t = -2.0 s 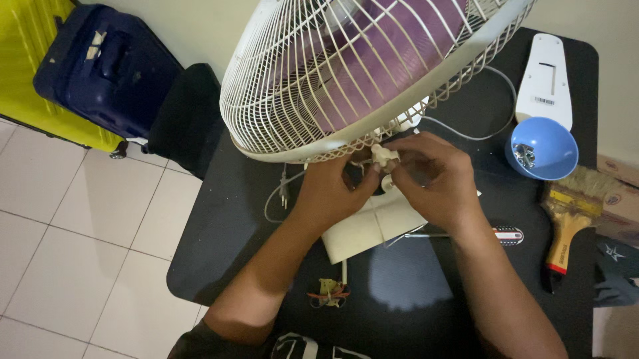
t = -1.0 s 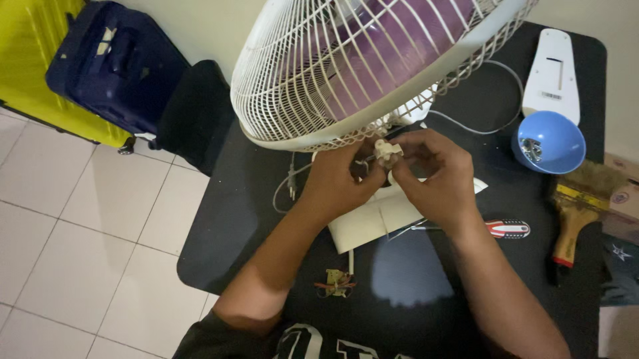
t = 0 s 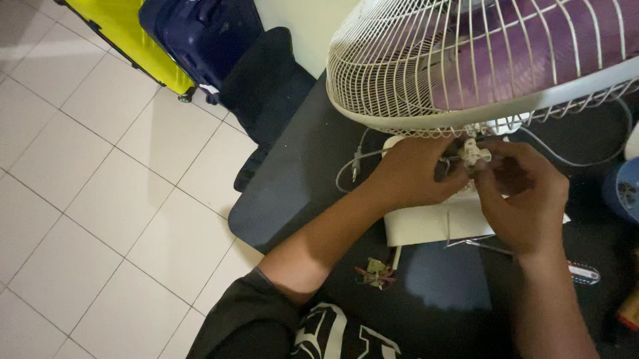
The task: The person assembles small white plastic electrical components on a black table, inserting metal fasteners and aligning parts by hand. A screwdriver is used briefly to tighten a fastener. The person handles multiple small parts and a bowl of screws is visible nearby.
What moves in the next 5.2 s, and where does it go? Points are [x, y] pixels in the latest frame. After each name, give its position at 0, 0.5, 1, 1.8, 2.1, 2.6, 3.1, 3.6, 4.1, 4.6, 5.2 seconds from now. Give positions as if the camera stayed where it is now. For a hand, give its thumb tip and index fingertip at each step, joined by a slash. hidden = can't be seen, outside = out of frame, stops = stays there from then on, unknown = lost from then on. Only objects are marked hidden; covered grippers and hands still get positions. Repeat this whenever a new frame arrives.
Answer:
cream plastic switch housing with mounting tabs: [474, 155] [472, 158] [473, 156] [494, 156] [545, 173] [591, 200] [602, 216] [585, 213] [589, 210] [594, 209] [584, 214]
left hand: [467, 177]/[460, 147] [469, 176]/[466, 147] [467, 173]/[463, 148] [483, 170]/[482, 144] [521, 186]/[524, 162] [573, 210]/[588, 176] [596, 222]/[613, 193] [570, 221]/[584, 191] [578, 213]/[584, 188] [584, 220]/[593, 188] [570, 217]/[595, 195]
right hand: [479, 166]/[486, 147] [477, 169]/[482, 146] [481, 169]/[484, 144] [499, 167]/[509, 147] [550, 191]/[561, 165] [584, 216]/[609, 193] [585, 225]/[609, 206] [574, 228]/[602, 207] [585, 221]/[601, 206] [585, 222]/[615, 209] [578, 230]/[614, 213]

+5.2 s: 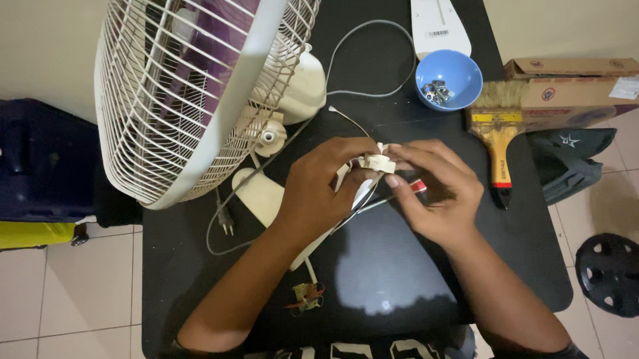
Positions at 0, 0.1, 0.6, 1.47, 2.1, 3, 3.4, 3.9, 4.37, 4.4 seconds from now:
left hand: [374, 171]/[373, 145] [378, 171]/[375, 144] [383, 180]/[374, 154] [377, 184]/[372, 153] [376, 180]/[372, 150] [376, 174]/[372, 147] [369, 167]/[362, 148] [364, 174]/[363, 159] stops

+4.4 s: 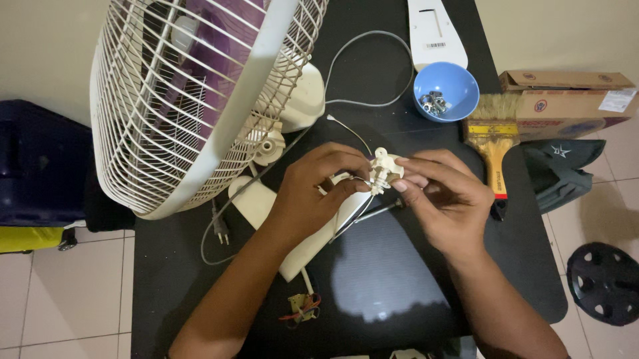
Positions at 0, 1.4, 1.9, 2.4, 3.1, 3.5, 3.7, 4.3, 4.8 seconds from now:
left hand: [364, 185]/[368, 169] [365, 180]/[359, 166] [373, 183]/[360, 170] [371, 182]/[355, 169] [381, 192]/[374, 182] [374, 186]/[373, 173] [374, 184]/[371, 170] [374, 185]/[371, 153] [376, 175]/[365, 156]
right hand: [397, 184]/[402, 160] [397, 180]/[401, 158] [392, 182]/[395, 162] [393, 185]/[392, 167] [411, 170]/[406, 161] [406, 176]/[406, 168] [399, 178]/[402, 164] [383, 182]/[390, 167] [392, 175]/[397, 157]

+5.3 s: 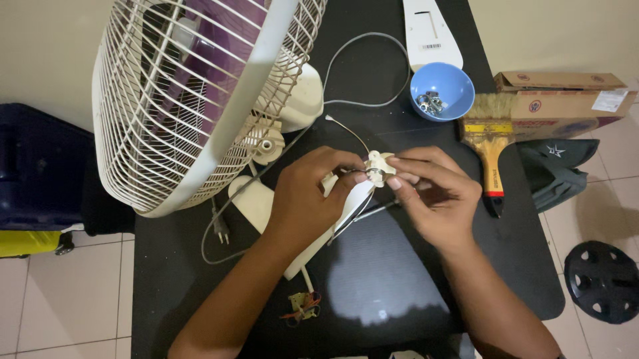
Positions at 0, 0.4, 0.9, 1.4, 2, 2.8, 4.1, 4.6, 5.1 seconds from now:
cream plastic switch housing with mounting tabs: [379, 168] [379, 163] [387, 164] [390, 175] [353, 200] [356, 205] [395, 209] [392, 198] hidden
white plastic switch rotor with spindle: hidden hidden [371, 168] [371, 165] [350, 149] [360, 155] [404, 153] [403, 153] [393, 148]
left hand: [364, 176]/[359, 165] [360, 165]/[358, 158] [358, 163]/[355, 155] [357, 164]/[361, 155] [337, 157]/[337, 149] [348, 164]/[346, 159] [391, 162]/[386, 153] [389, 166]/[387, 156] [384, 165]/[379, 155]
right hand: [392, 180]/[394, 161] [391, 173]/[394, 155] [402, 169]/[400, 153] [403, 179]/[401, 162] [387, 193]/[383, 180] [452, 96]/[451, 89] [406, 204]/[403, 193] [401, 204]/[400, 194] [390, 198]/[389, 189]

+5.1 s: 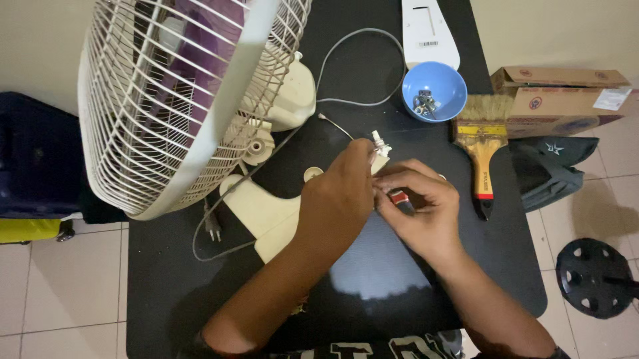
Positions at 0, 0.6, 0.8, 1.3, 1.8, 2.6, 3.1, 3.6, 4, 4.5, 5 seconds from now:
cream plastic switch housing with mounting tabs: hidden hidden hidden hidden hidden [378, 224] [378, 225] [372, 218] [368, 211] [368, 215] [373, 214]
white plastic switch rotor with spindle: [380, 146] [385, 150] [385, 148] [383, 147] [379, 149] [407, 173] [405, 176] [394, 172] [389, 167] [390, 171] [394, 171]
small white plastic cap: hidden hidden hidden hidden hidden hidden hidden hidden hidden [450, 96] [442, 178]
left hand: [372, 162]/[366, 152] [372, 173]/[372, 151] [370, 175]/[372, 153] [372, 172]/[371, 156] [372, 156]/[364, 151] [397, 181]/[391, 169] [394, 181]/[390, 168] [384, 169]/[381, 165] [379, 166]/[375, 162] [381, 168]/[376, 165] [388, 170]/[382, 165]
right hand: [378, 195]/[377, 186] [375, 193]/[378, 187] [374, 191]/[376, 184] [374, 188]/[375, 180] [376, 194]/[374, 186] [386, 209]/[378, 184] [394, 196]/[381, 179] [475, 110]/[475, 107] [445, 102]/[441, 96] [449, 97]/[447, 89] [453, 179]/[440, 173]

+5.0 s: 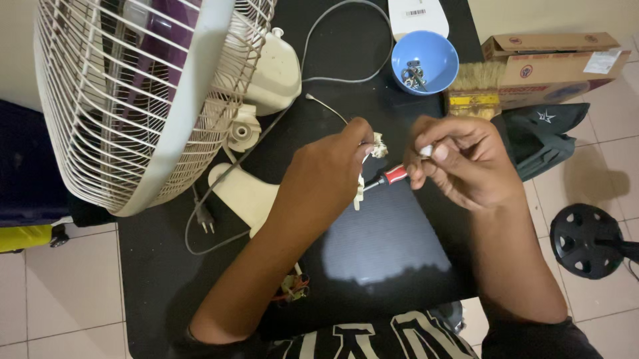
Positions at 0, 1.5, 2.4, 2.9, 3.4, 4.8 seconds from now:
cream plastic switch housing with mounting tabs: [358, 192] [361, 186] hidden hidden [385, 206] [379, 214]
white plastic switch rotor with spindle: [378, 147] [375, 143] [393, 157] [391, 144] [383, 182] hidden
small white plastic cap: [426, 151] [392, 167] [400, 150] [404, 143] hidden hidden
cream plastic fan base: [255, 201] [255, 201] [291, 199] [288, 205] [291, 201] [290, 199]
left hand: [371, 146]/[366, 141] [367, 143]/[360, 140] [377, 176]/[385, 146] [381, 166]/[379, 135] [376, 195]/[377, 183] [393, 146]/[392, 135]
right hand: [437, 151]/[424, 145] [398, 171]/[392, 161] [373, 162]/[359, 159] [414, 136]/[400, 130] [441, 102]/[430, 102] [422, 122]/[418, 112]

